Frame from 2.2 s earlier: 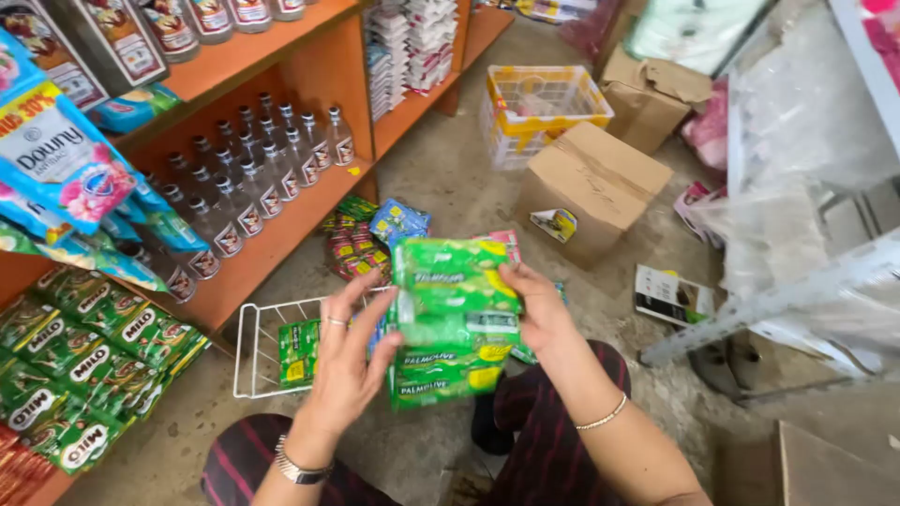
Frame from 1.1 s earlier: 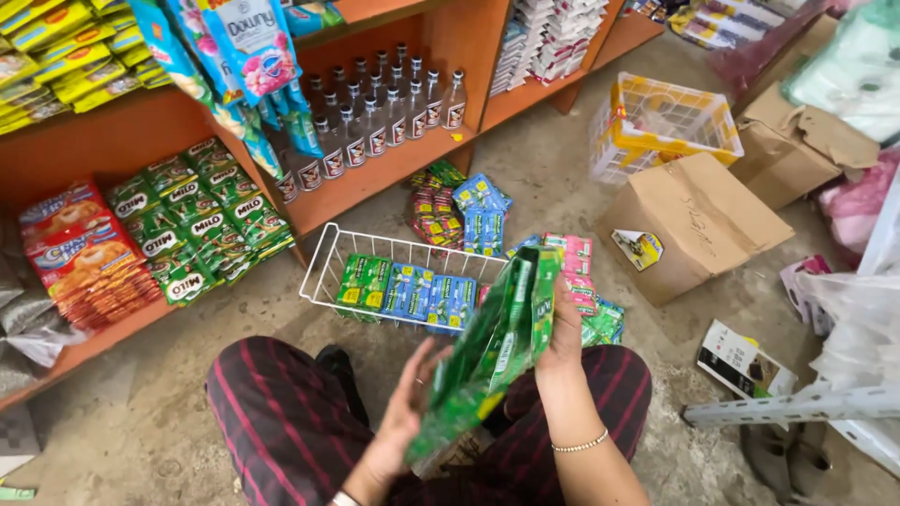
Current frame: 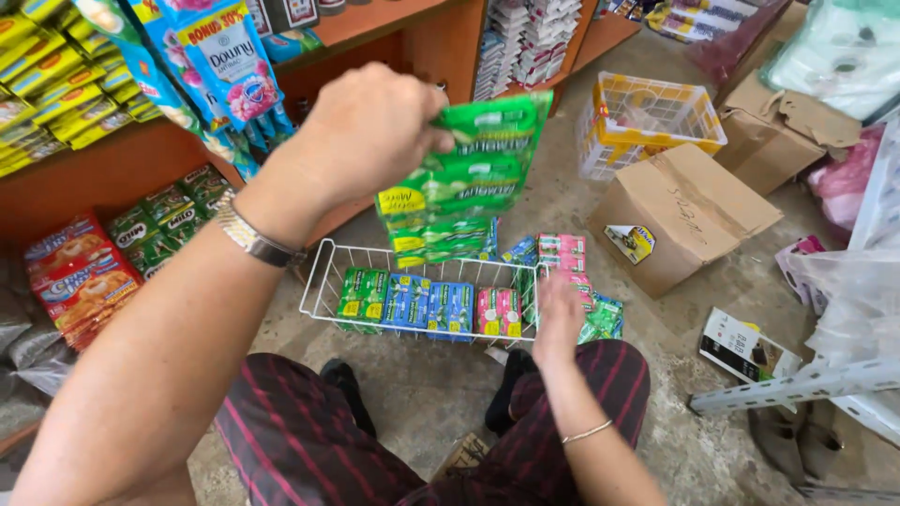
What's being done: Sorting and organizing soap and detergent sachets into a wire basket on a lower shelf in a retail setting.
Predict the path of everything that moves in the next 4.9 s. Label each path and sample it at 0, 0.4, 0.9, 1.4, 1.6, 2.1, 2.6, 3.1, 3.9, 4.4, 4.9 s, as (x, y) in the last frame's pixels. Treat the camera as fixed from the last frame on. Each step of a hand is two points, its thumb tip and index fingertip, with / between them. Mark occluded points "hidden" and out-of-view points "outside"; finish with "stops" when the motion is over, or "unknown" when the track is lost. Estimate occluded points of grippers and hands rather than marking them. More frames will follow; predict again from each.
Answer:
green Palmolive sachet strip: (461, 180) (452, 265) (475, 287) (453, 248) (432, 231) (406, 255) (460, 261) (441, 313) (417, 241) (402, 249) (402, 222)
left hand: (450, 139)/(423, 131) (443, 174)/(429, 161) (466, 260)/(462, 195) (432, 221)/(432, 204) (419, 218)/(420, 199) (370, 225)/(355, 208) (469, 344)/(465, 293) (439, 281)/(407, 257) (419, 193)/(396, 188) (382, 201)/(377, 213) (389, 189)/(376, 197)
right hand: (559, 284)/(552, 279) (505, 261)/(500, 192) (507, 243)/(504, 216) (555, 250)/(496, 241) (534, 272)/(482, 264) (484, 282)/(451, 266) (482, 287)/(477, 258) (460, 280)/(478, 259) (414, 228)/(415, 218) (400, 232)/(420, 225) (422, 207)/(438, 198)

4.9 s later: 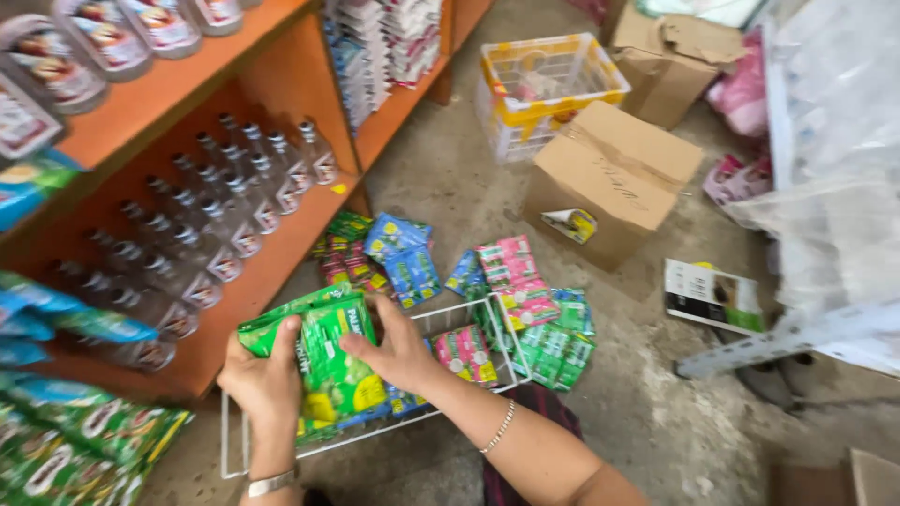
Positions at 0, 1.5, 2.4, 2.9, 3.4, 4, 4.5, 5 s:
green Palmolive sachet strip: (323, 358) (343, 292) (346, 355) (361, 388) (362, 388) (331, 348) (350, 296) (341, 339)
left hand: (291, 319)/(278, 331) (358, 314)/(306, 327) (328, 323)/(303, 331) (336, 327)/(326, 343) (339, 326)/(319, 349) (290, 325)/(284, 326) (326, 324)/(323, 329) (322, 350)/(307, 376)
right hand: (343, 336)/(360, 308) (368, 312)/(380, 290) (349, 334)/(350, 308) (344, 375)/(345, 322) (350, 345)/(357, 328) (343, 352)/(356, 317) (372, 304)/(386, 295) (352, 367)/(365, 338)

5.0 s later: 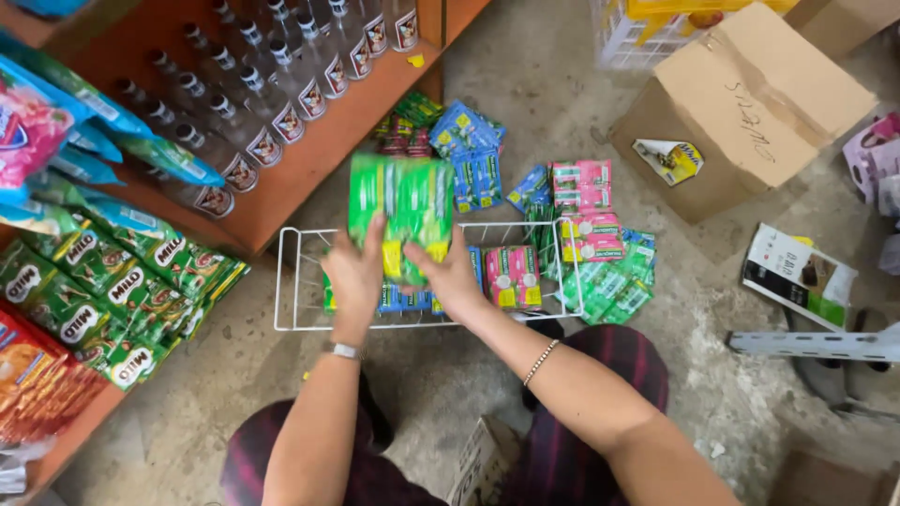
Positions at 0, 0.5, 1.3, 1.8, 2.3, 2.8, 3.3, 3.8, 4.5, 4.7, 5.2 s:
green Palmolive sachet strip: (402, 211) (366, 275) (335, 275) (335, 260) stops
green Palmolive sachet strip: hidden hidden hidden hidden hidden (602, 252) (647, 116) outside (414, 248) (365, 79) (442, 163)
left hand: (380, 218)/(359, 240) (355, 293)/(345, 296) (339, 317)/(340, 284) (485, 251)/(489, 247) (557, 218)/(542, 212) (557, 180)/(560, 176) (554, 232)/(549, 190) (492, 209)/(490, 206) (318, 237)/(246, 202) (266, 80)/(263, 42) outside
right hand: (409, 242)/(426, 216) (386, 282)/(390, 276) (352, 302)/(357, 285) (498, 225)/(501, 218) (545, 249)/(543, 247) (599, 224)/(602, 226) (668, 94)/(679, 115) unknown

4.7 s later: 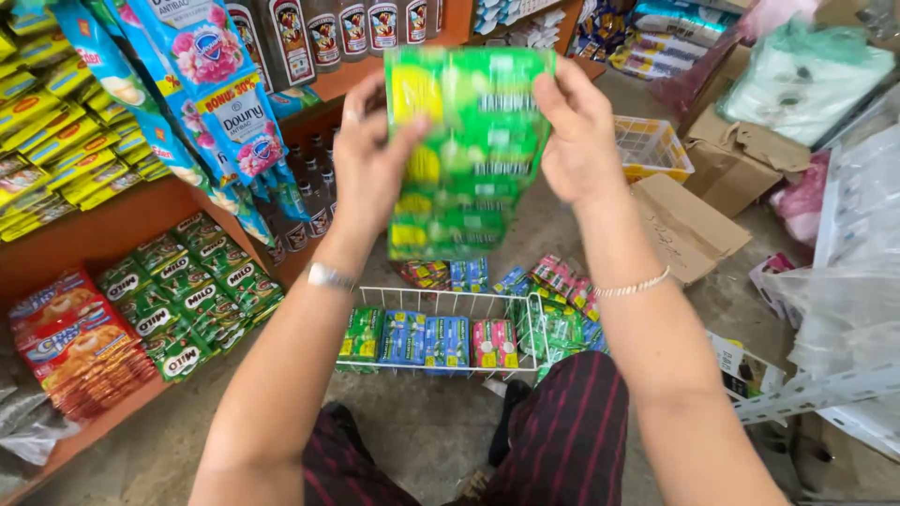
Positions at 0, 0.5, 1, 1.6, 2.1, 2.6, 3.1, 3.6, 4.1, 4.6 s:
green Palmolive sachet strip: (461, 141) (484, 185) (462, 161) (466, 277) (450, 302) (439, 284) (408, 284) (424, 261) (413, 236) (428, 246)
left hand: (429, 133)/(424, 126) (455, 86)/(449, 98) (443, 117)/(431, 91) (469, 272)/(471, 247) (451, 284)/(444, 261) (432, 273)/(420, 262) (406, 251)/(387, 259) (428, 268)/(413, 266) (412, 248)/(397, 243) (419, 248)/(403, 246)
right hand: (541, 89)/(532, 74) (545, 120)/(551, 103) (536, 119)/(542, 89) (469, 238)/(465, 218) (506, 276)/(464, 267) (451, 268)/(454, 255) (425, 260)/(430, 251) (448, 227)/(450, 241) (424, 245)/(436, 235) (444, 239)/(440, 237)

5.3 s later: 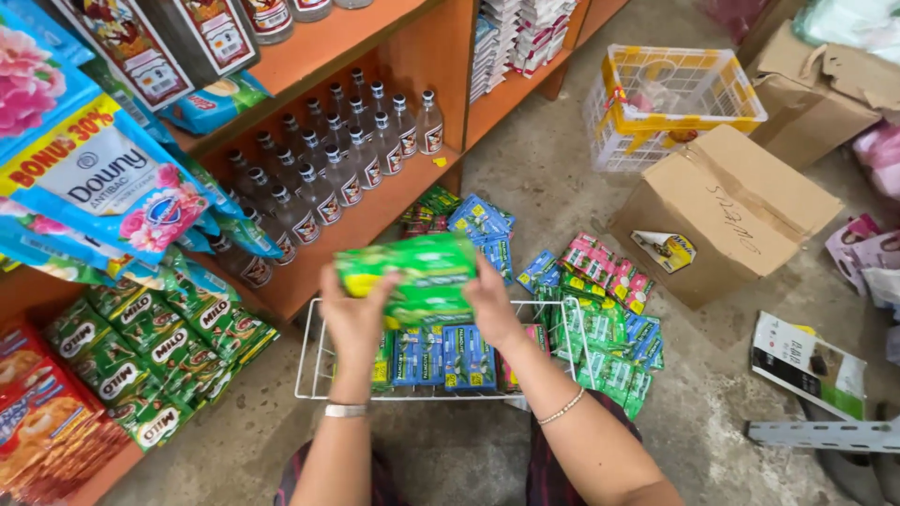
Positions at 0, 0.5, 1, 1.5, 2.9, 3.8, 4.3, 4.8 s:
green Palmolive sachet strip: (408, 281) (399, 295) (417, 331) (419, 355) (445, 263) (389, 356) (355, 350) (346, 331)
left hand: (384, 269)/(354, 259) (363, 259)/(355, 270) (398, 279)/(381, 297) (396, 276)/(382, 299) (419, 260)/(407, 274) (368, 338)/(367, 356) (353, 379)/(330, 359) (342, 384)/(340, 345)
right hand: (471, 278)/(452, 248) (430, 285)/(434, 271) (414, 299)/(436, 294) (398, 340)/(420, 312) (469, 269)/(479, 253) (400, 347)/(411, 344) (375, 373)/(382, 354) (362, 371)/(376, 345)

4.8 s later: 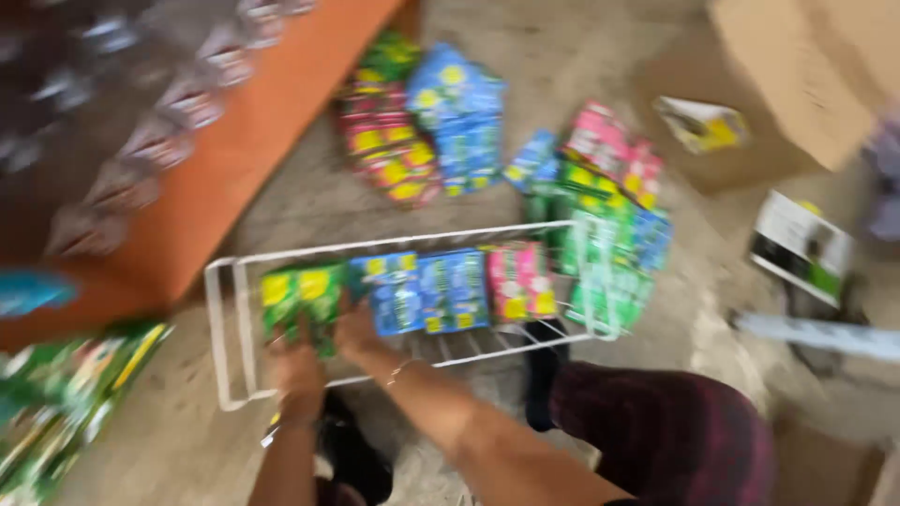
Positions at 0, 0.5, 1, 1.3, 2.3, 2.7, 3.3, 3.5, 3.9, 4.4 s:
green Palmolive sachet strip: (305, 302) (320, 347) stops
white wire basket: (415, 302) (426, 308) (420, 328) (400, 323) (416, 326) stops
pink Palmolive sachet strip: (392, 157) (392, 157) (392, 157) (392, 157) (404, 177) (452, 154) (434, 288) (466, 315) (490, 283) (446, 282)
left hand: (312, 355)/(299, 308) (253, 328)/(228, 311) (236, 389)/(227, 378) (226, 399)/(218, 396) (407, 187)/(402, 193) (447, 219)/(438, 204) (209, 295)/(354, 246) (382, 337)/(389, 285) (446, 301)/(428, 277) (363, 262)/(356, 217)
right hand: (334, 325)/(348, 290) (572, 222)/(577, 215) (572, 229)/(586, 239) (547, 221)/(561, 216) (526, 189)/(526, 182) (526, 158)/(504, 134) (632, 190)/(633, 144) (630, 220)/(628, 192) (670, 282)/(651, 289) (614, 244)/(602, 199)

